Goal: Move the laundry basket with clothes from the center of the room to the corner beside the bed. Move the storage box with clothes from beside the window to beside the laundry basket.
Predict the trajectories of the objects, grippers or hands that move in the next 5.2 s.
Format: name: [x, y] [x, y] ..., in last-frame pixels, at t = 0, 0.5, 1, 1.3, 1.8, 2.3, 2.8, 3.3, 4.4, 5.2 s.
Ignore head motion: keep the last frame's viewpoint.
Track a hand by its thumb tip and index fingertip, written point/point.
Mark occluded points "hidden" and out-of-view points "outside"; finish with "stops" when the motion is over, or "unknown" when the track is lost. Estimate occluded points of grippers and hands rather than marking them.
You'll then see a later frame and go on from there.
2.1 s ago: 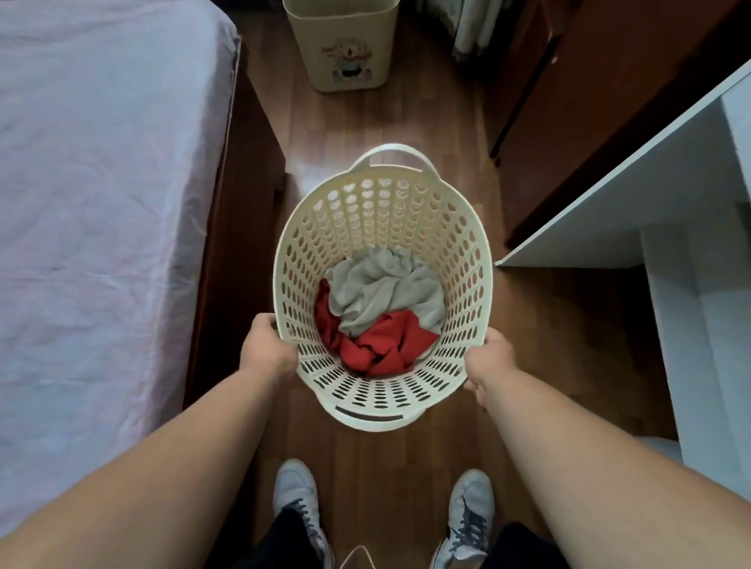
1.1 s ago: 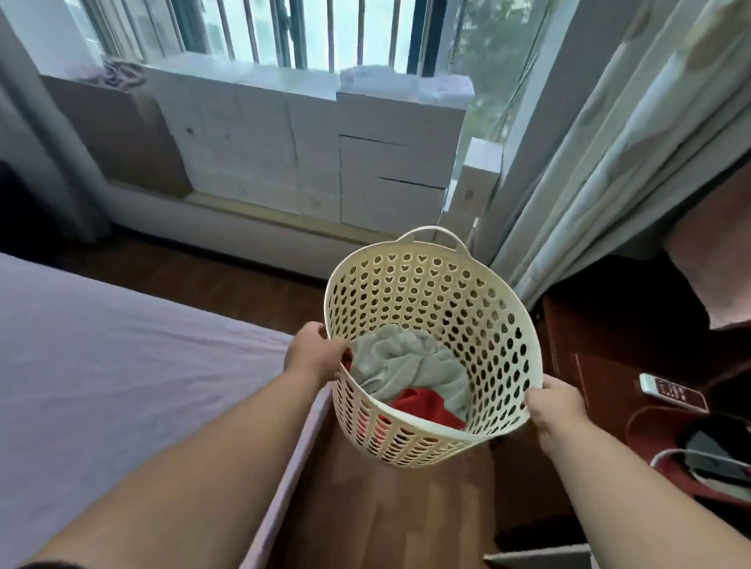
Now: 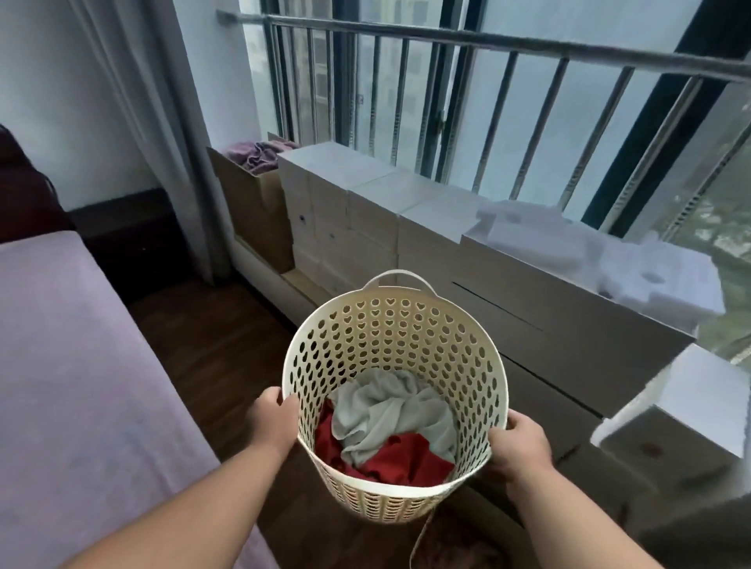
cream perforated laundry basket with clothes: [395, 399] [349, 319] [236, 265] [194, 218] [180, 208] [173, 239] [185, 269] [173, 245] hidden hidden
left hand: [290, 403]/[299, 410] [261, 358]/[269, 361] [156, 295]/[164, 301] [122, 249]/[128, 252] [132, 238]/[134, 241] [137, 262]/[137, 264] [156, 289]/[157, 290] [148, 251]/[148, 257] [260, 71]/[272, 77] [389, 166]/[395, 182]
right hand: [485, 436]/[477, 423] [415, 317]/[411, 308] [298, 256]/[292, 250] [249, 214]/[244, 212] [229, 200]/[220, 196] [209, 229]/[210, 231] [219, 261]/[220, 263] [205, 224]/[208, 228] [324, 81]/[323, 85] [359, 242]/[369, 242]

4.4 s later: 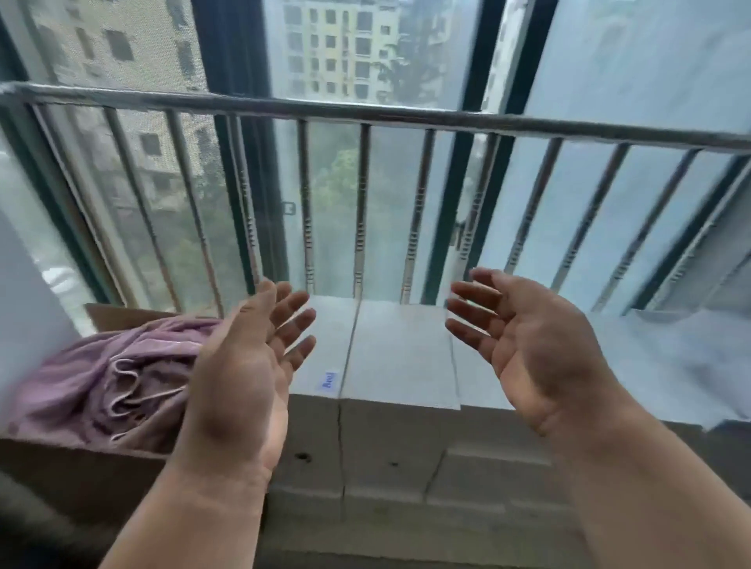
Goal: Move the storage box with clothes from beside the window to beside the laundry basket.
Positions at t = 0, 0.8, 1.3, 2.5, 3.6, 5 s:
left hand: [259, 287]/[287, 286] outside outside outside outside unknown
right hand: [496, 279]/[473, 280] outside outside outside outside unknown

